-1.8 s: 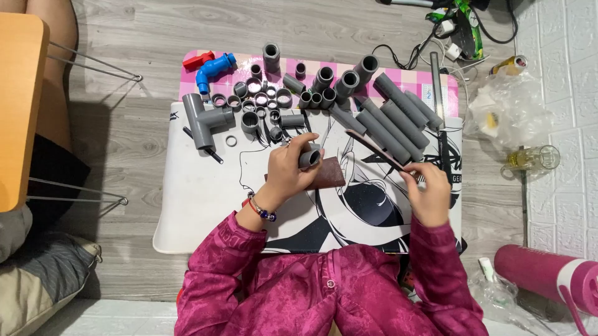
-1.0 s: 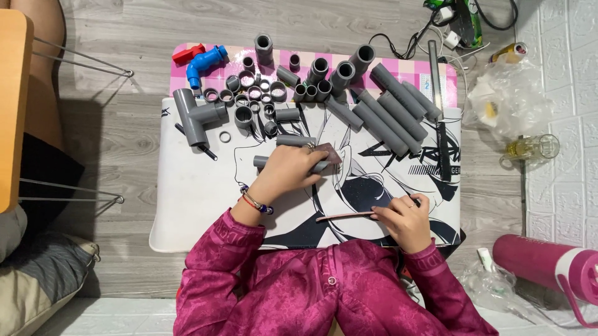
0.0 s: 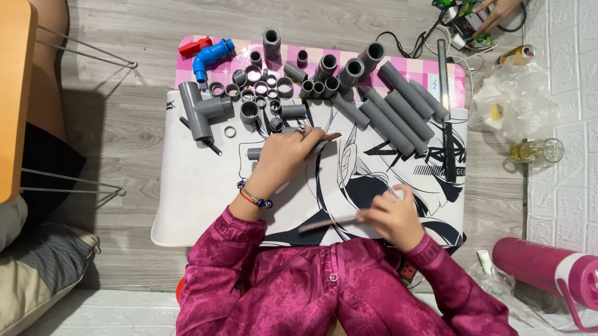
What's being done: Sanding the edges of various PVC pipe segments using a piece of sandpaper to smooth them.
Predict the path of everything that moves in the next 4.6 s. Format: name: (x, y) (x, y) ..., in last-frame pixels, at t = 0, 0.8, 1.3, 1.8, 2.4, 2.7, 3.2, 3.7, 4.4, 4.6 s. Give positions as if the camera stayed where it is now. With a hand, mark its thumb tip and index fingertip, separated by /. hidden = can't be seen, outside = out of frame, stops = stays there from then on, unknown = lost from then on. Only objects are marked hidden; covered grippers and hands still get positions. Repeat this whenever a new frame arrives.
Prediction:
long gray PVC pipe: (286, 151) (287, 155) (288, 155) (293, 159) (318, 156) (324, 152) (334, 155) (317, 143) (337, 131) (357, 126)
long black sanding file: (341, 220) (386, 139) (350, 150) (457, 102) (363, 139) (377, 150) (367, 160) (417, 112) (385, 157) (418, 146)
reddish-brown sandpaper piece: (328, 137) (327, 140) (324, 143) (328, 150) (303, 164) stops
left hand: (309, 153)/(317, 135) (314, 138)/(320, 134) (308, 138)/(314, 132) (323, 148)/(324, 140) (343, 166)/(330, 148) (329, 162)/(326, 141) (344, 164)/(356, 145) (347, 161)/(352, 146) (345, 163)/(358, 157) (329, 149)/(334, 140)
right hand: (359, 213)/(362, 214) (395, 161)/(402, 158) (368, 170)/(366, 167) (457, 134)/(463, 131) (382, 142)/(381, 134) (402, 139)/(394, 135) (392, 142)/(386, 138) (428, 121)/(423, 119) (356, 170)/(354, 150) (378, 158)/(370, 145)

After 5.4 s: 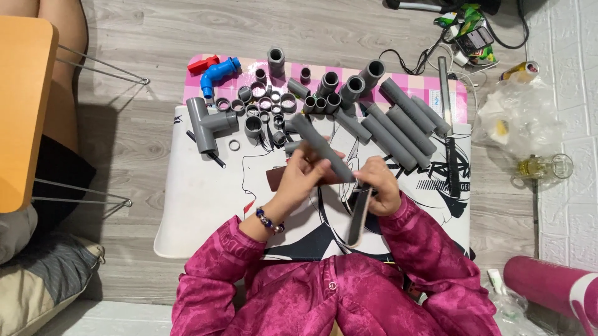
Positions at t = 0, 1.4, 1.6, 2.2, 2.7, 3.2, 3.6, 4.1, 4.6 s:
long gray PVC pipe: (322, 149) (313, 148) (311, 141) (325, 147) stops
long black sanding file: (360, 211) (426, 152) (424, 152) (351, 182) (360, 172) (362, 171) (356, 183) (360, 175) (340, 189)
left hand: (327, 161)/(324, 138) (316, 157)/(311, 131) (313, 150)/(308, 121) (333, 169)/(314, 123) (333, 170)/(314, 125) (334, 167)/(316, 120) (337, 169)/(314, 120) (337, 170)/(324, 131) (337, 168)/(322, 132)
right hand: (364, 198)/(352, 171) (408, 132)/(403, 144) (428, 139)/(422, 144) (370, 169)/(359, 170) (379, 158)/(366, 161) (382, 157)/(374, 156) (371, 164)/(369, 163) (379, 158)/(375, 160) (358, 170)/(356, 170)

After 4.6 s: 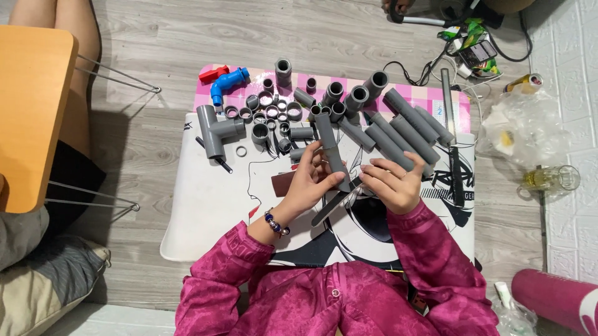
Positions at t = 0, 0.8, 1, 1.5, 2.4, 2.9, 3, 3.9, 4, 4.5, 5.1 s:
long gray PVC pipe: (332, 152) (322, 148) (312, 146) (323, 155) (324, 154) (326, 148) (324, 148) (325, 163) (323, 163) stops
long black sanding file: (343, 195) (395, 159) (383, 175) (361, 184) (364, 173) (364, 170) (377, 156) (362, 184) (367, 182) (368, 182) (371, 178)
left hand: (341, 175)/(326, 140) (325, 165)/(314, 137) (313, 156)/(309, 133) (332, 173)/(323, 135) (333, 177)/(321, 138) (331, 171)/(322, 139) (331, 173)/(322, 140) (344, 179)/(344, 163) stops
right hand: (361, 177)/(359, 177) (420, 135)/(410, 138) (375, 180)/(375, 172) (356, 183)/(377, 166) (362, 174)/(365, 164) (363, 167)/(367, 163) (385, 154)/(384, 146) (363, 179)/(364, 178) (368, 179)/(369, 175) (368, 178)/(371, 173) (368, 173)/(371, 170)

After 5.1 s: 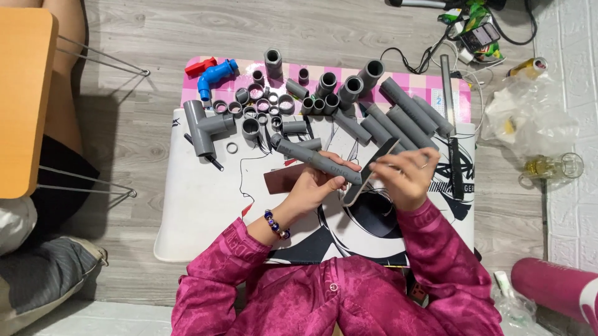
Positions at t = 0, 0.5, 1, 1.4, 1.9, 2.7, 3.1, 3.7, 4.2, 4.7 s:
long gray PVC pipe: (320, 161) (321, 162) (321, 163) (323, 149) (331, 153) (330, 153) (333, 156) (338, 149) (339, 149) (331, 147)
long black sanding file: (371, 173) (378, 168) (366, 178) (402, 167) (375, 168) (379, 169) (396, 162) (377, 169) (393, 159) (376, 165)
left hand: (342, 176)/(340, 161) (344, 177)/(341, 163) (345, 177)/(341, 162) (335, 170)/(329, 135) (344, 175)/(337, 142) stops
right hand: (368, 168)/(370, 165) (378, 164)/(380, 160) (367, 173)/(373, 171) (397, 179)/(394, 158) (359, 185)/(356, 171) (367, 183)/(361, 173) (381, 177)/(379, 166) (361, 184)/(358, 178) (376, 174)/(375, 162) (362, 178)/(362, 172)

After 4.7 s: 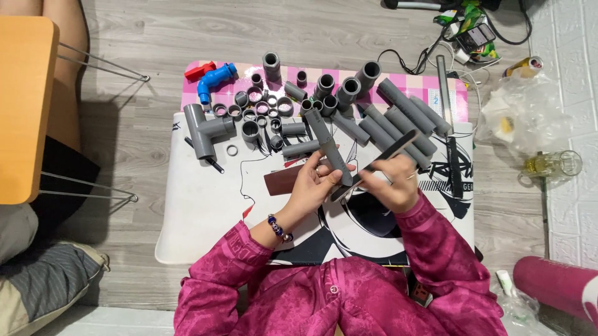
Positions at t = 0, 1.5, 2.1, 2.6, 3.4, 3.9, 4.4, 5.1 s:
long gray PVC pipe: (329, 147) (326, 148) (324, 144) (327, 149) (317, 142) (316, 142) (325, 149) (323, 149)
long black sanding file: (374, 165) (397, 151) (388, 159) (382, 164) (417, 156) (384, 164) (376, 164) (389, 160)
left hand: (342, 170)/(335, 147) (332, 166)/(333, 141) (328, 165)/(328, 139) (340, 172)/(331, 150) (329, 162)/(324, 137) (326, 163)/(324, 136) (341, 174)/(332, 146) (342, 171)/(324, 146)
right hand: (360, 178)/(360, 172) (381, 162)/(389, 148) (378, 168)/(378, 159) (372, 173)/(375, 168) (412, 150)/(417, 143) (374, 170)/(379, 160) (366, 173)/(370, 163) (374, 167)/(376, 165)

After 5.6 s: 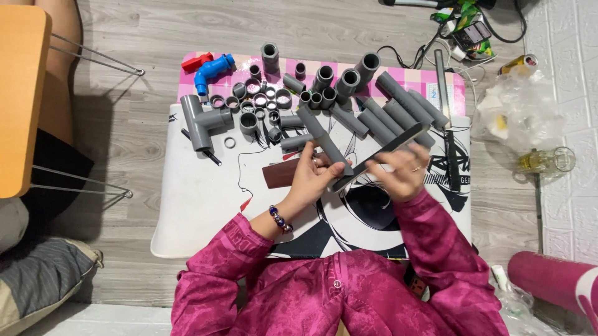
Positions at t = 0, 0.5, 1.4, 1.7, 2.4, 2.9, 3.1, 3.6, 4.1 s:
long gray PVC pipe: (324, 141) (330, 140) (332, 142) (332, 141) (334, 142) (317, 137) (314, 139) (327, 149) (324, 153)
long black sanding file: (378, 157) (374, 160) (389, 161) (398, 155) (385, 158) (404, 156) (396, 163) (373, 169) (369, 173)
left hand: (343, 163)/(327, 141) (346, 165)/(331, 143) (343, 166)/(345, 142) (345, 166)/(343, 144) (348, 169)/(342, 145) (334, 156)/(334, 137) (330, 156)/(332, 137) (342, 167)/(344, 153) (341, 165)/(342, 151)
right hand: (370, 159)/(369, 163) (370, 171)/(365, 169) (379, 169)/(372, 168) (385, 163)/(377, 164) (367, 166)/(364, 168) (398, 148)/(400, 150) (395, 158)/(393, 158) (367, 168)/(371, 161) (364, 172)/(370, 165)

